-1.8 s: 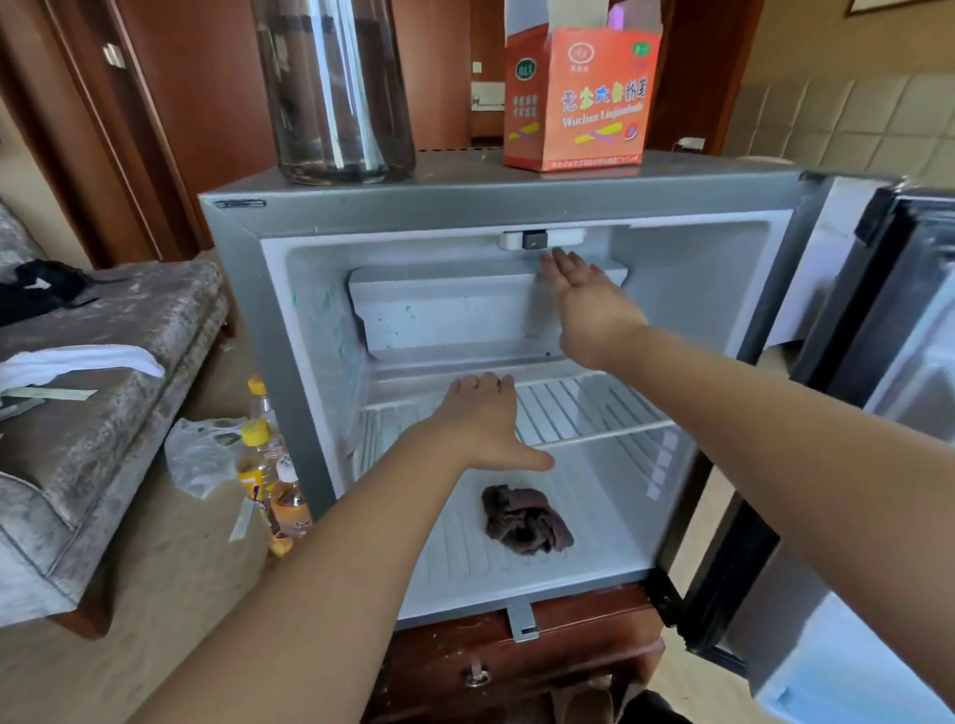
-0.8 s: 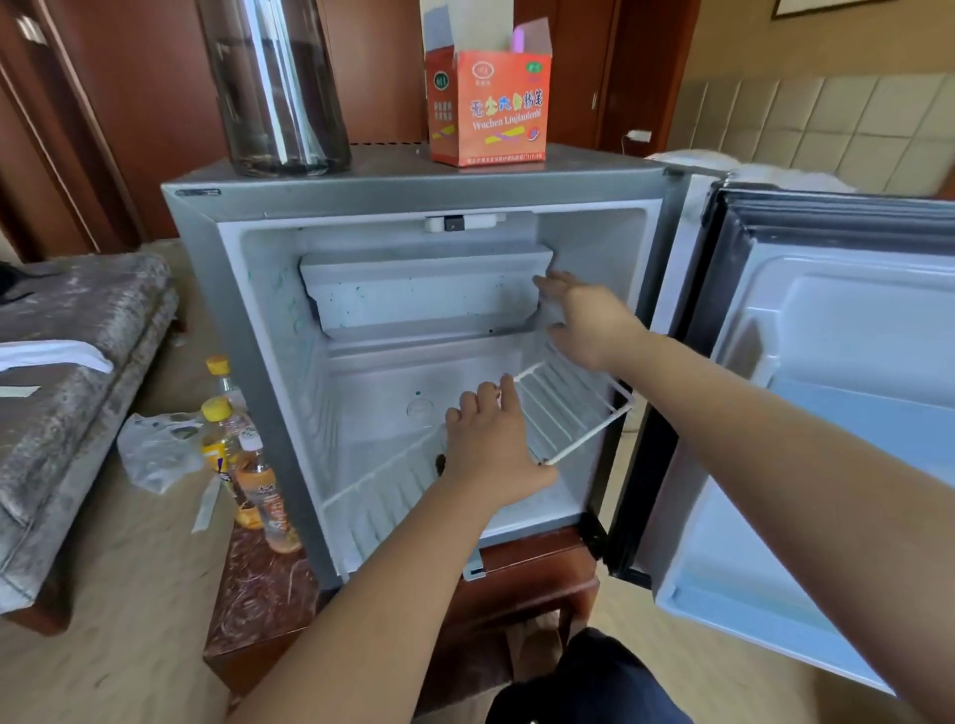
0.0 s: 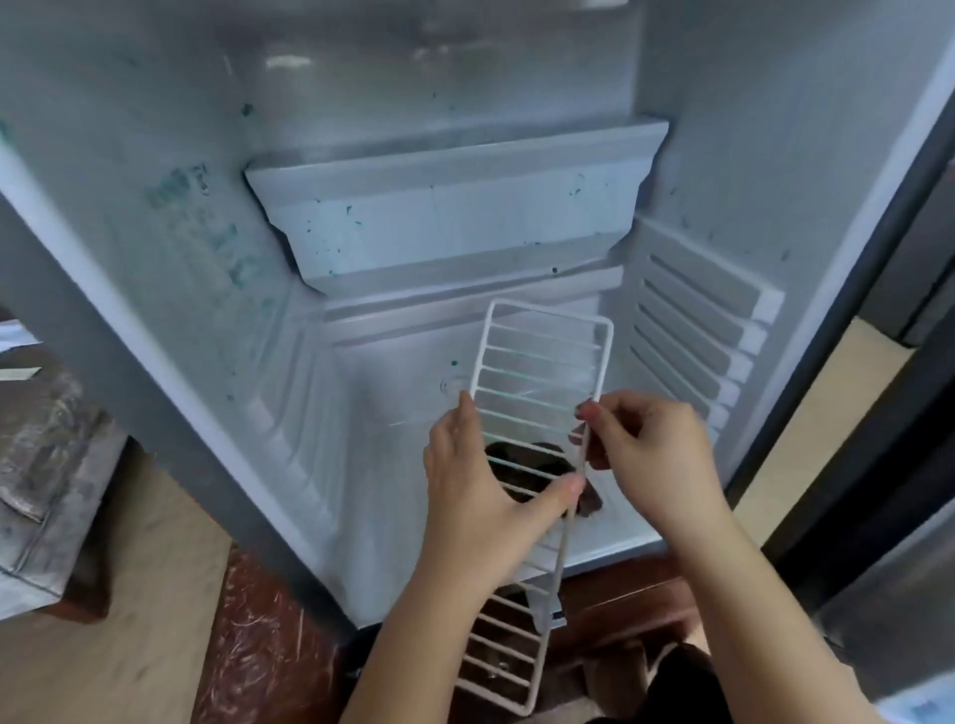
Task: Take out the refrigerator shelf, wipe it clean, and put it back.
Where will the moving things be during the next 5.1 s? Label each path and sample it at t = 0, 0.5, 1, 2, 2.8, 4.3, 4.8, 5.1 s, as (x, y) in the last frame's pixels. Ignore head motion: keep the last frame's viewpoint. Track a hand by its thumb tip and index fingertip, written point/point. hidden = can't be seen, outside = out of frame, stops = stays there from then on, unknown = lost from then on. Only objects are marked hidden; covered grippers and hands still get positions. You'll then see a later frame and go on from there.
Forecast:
white wire refrigerator shelf: (525, 496) (492, 538) (481, 528) (519, 522) (546, 516) (528, 523) (502, 503) (512, 485)
brown cleaning cloth: (540, 475) (540, 475) (512, 470) (488, 415) (556, 426) (515, 455) (541, 458) (569, 430)
left hand: (578, 468)/(475, 380) (442, 446)/(448, 452) (431, 443)/(439, 451) (478, 435)/(493, 448) (495, 429)/(512, 442) (498, 431)/(506, 445) (466, 422)/(476, 435) (451, 407)/(468, 421)
right hand: (584, 398)/(579, 432) (543, 434)/(530, 449) (525, 485)/(515, 450) (507, 416)/(503, 398) (580, 415)/(571, 397) (521, 400)/(521, 392) (559, 412)/(557, 401) (612, 370)/(615, 361)

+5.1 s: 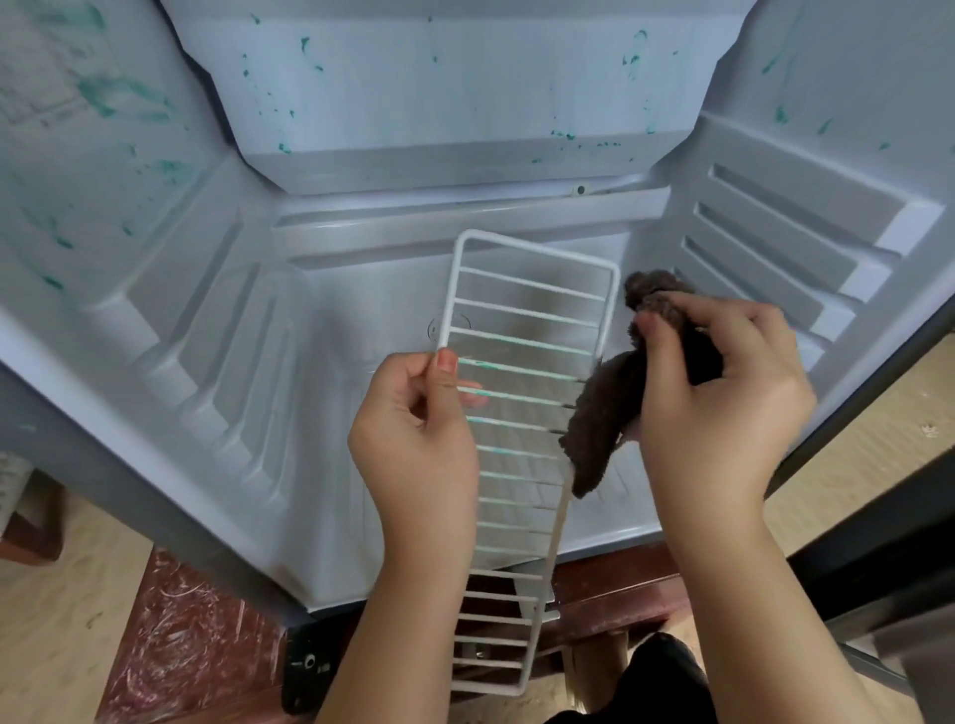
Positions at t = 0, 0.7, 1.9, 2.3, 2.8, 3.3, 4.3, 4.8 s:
white wire refrigerator shelf: (512, 455) (515, 280) (516, 323) (525, 353) (525, 328) (504, 316) (506, 326) (507, 318)
brown cleaning cloth: (627, 381) (617, 373) (597, 314) (456, 227) (524, 243) (462, 206) (456, 278) (517, 290)
left hand: (438, 348)/(459, 368) (427, 171)/(447, 186) (451, 291)/(478, 278) (459, 317)/(478, 277) (451, 296)/(478, 286) (437, 285)/(466, 277) (448, 296)/(473, 272) (443, 277)/(467, 272)
right hand: (657, 313)/(661, 302) (625, 307)/(633, 279) (657, 251)/(668, 226) (479, 154)/(458, 116) (562, 176)/(541, 147) (474, 150)/(438, 111) (454, 241)/(443, 215) (545, 234)/(527, 227)

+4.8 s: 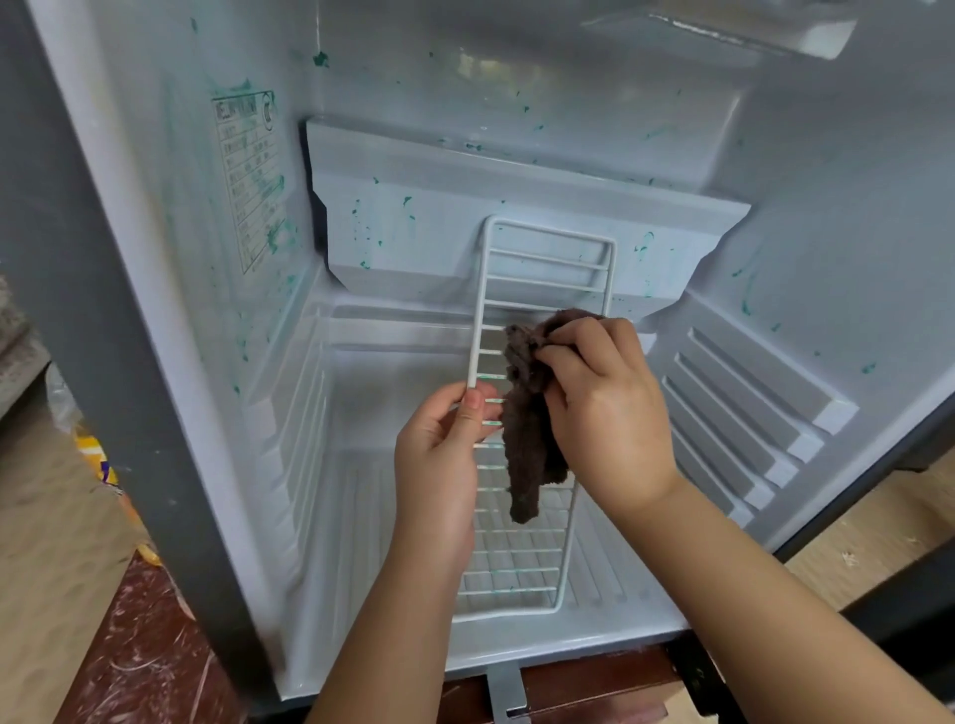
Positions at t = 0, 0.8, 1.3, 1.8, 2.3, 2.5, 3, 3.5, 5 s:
brown cleaning cloth: (534, 406) (485, 365) (518, 396) (588, 387) (627, 421) (592, 374) (560, 399) (571, 399) (567, 441)
left hand: (474, 386)/(496, 386) (466, 436)/(470, 445) (464, 451)/(454, 482) (474, 449)/(465, 480) (477, 449)/(472, 482) (475, 447)/(472, 477) (465, 444)/(463, 476) (469, 443)/(467, 475) (473, 441)/(468, 471)
right hand: (563, 364)/(549, 356) (512, 370)/(498, 335) (550, 362)/(531, 339) (617, 306)/(624, 299) (682, 368)/(655, 316) (623, 327)/(617, 287) (594, 301)/(607, 345) (629, 311)/(624, 358) (606, 366)/(596, 407)

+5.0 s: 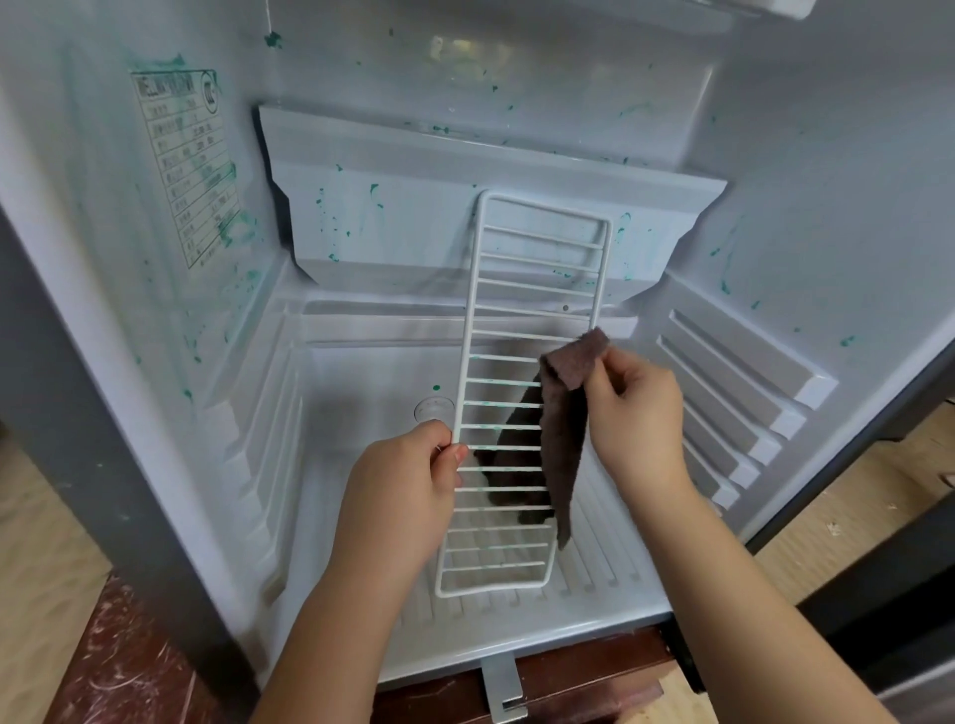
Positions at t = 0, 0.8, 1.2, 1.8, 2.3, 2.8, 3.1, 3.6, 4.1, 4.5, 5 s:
brown cleaning cloth: (552, 430) (503, 390) (500, 448) (577, 483) (506, 414) (474, 407) (483, 404) (581, 450) (491, 401) (535, 443) (486, 444)
left hand: (456, 434)/(452, 465) (465, 438)/(461, 463) (456, 438)/(452, 465) (459, 439)/(462, 460) (450, 454)/(457, 471) (451, 448)/(445, 467) (451, 445)/(448, 479) (455, 439)/(452, 468) (446, 449)/(448, 475) (456, 440)/(453, 471) (459, 446)/(448, 481)
right hand: (588, 352)/(580, 394) (514, 359)/(504, 348) (505, 384)/(496, 370) (610, 423)/(600, 406) (520, 406)/(506, 377) (482, 394)/(474, 378) (506, 387)/(496, 369) (634, 381)/(623, 355) (483, 395)/(469, 370) (556, 391)/(543, 373) (492, 386)/(482, 373)

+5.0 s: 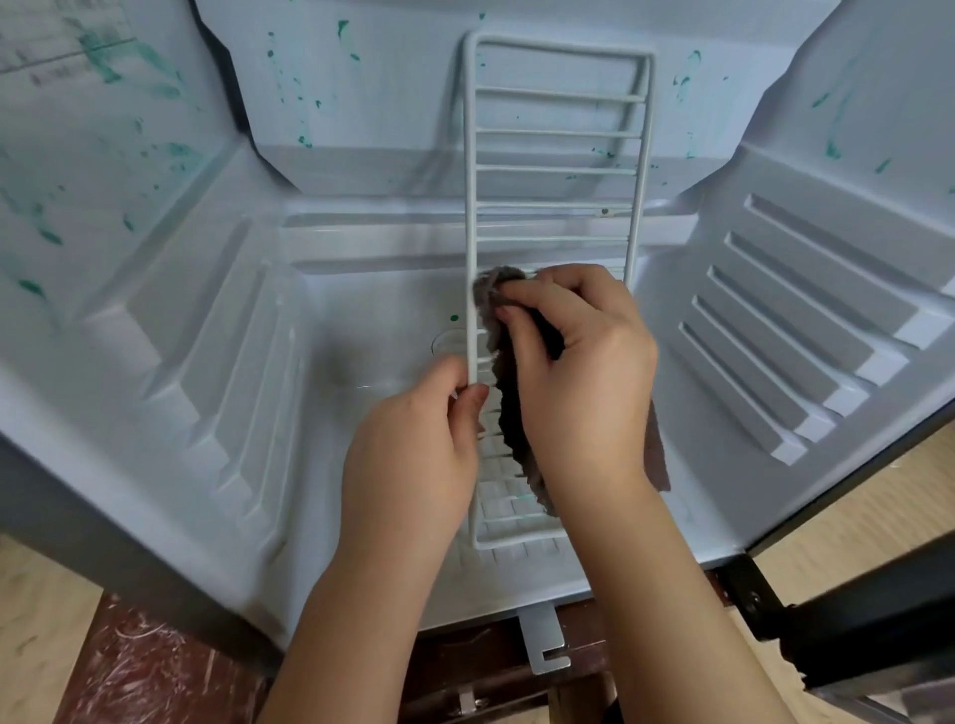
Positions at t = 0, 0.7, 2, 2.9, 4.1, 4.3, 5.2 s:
white wire refrigerator shelf: (543, 322) (558, 324) (552, 313) (528, 312) (524, 315) (531, 315) (535, 314)
brown cleaning cloth: (513, 373) (541, 401) (523, 366) (517, 386) (563, 434) (567, 434) (519, 425)
left hand: (480, 378)/(468, 418) (491, 374)/(484, 392) (481, 387)/(472, 397) (459, 389)/(458, 393) (454, 401)/(462, 410) (460, 401)/(470, 413) (463, 398)/(478, 394)
right hand: (518, 303)/(505, 287) (556, 335)/(527, 307) (548, 337)/(525, 311) (490, 329)/(476, 312) (588, 343)/(569, 325) (587, 342)/(570, 326) (533, 349)/(519, 332)

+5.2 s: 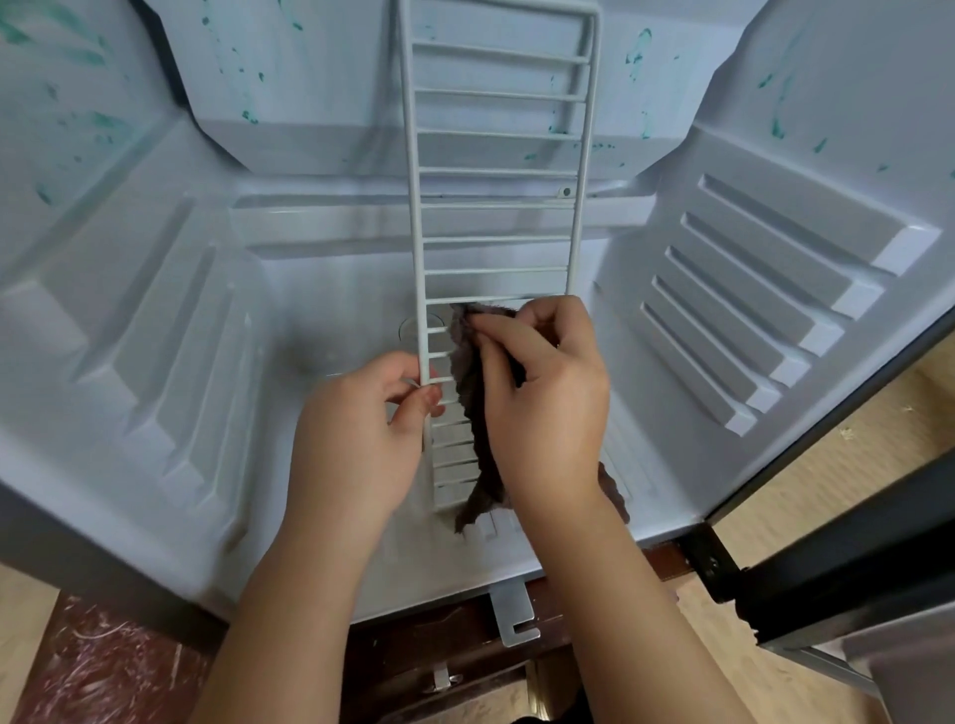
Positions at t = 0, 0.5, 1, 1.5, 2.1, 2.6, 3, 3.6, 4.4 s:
brown cleaning cloth: (483, 406) (604, 437) (538, 423) (462, 436) (468, 440) (536, 437) (477, 435) (526, 453) (512, 462)
left hand: (427, 382)/(442, 377) (434, 383)/(446, 383) (437, 386)/(461, 382) (424, 381)/(436, 403) (424, 352)/(461, 340) (440, 328)/(446, 343) (448, 325)/(441, 352) (437, 330)/(429, 362) (442, 323)/(435, 358)
right hand: (495, 331)/(481, 314) (654, 351)/(652, 329) (551, 382)/(552, 336) (462, 359)/(453, 341) (468, 379)/(459, 362) (566, 365)/(556, 349) (479, 400)/(472, 379) (467, 392)/(461, 374) (536, 407)/(536, 386)

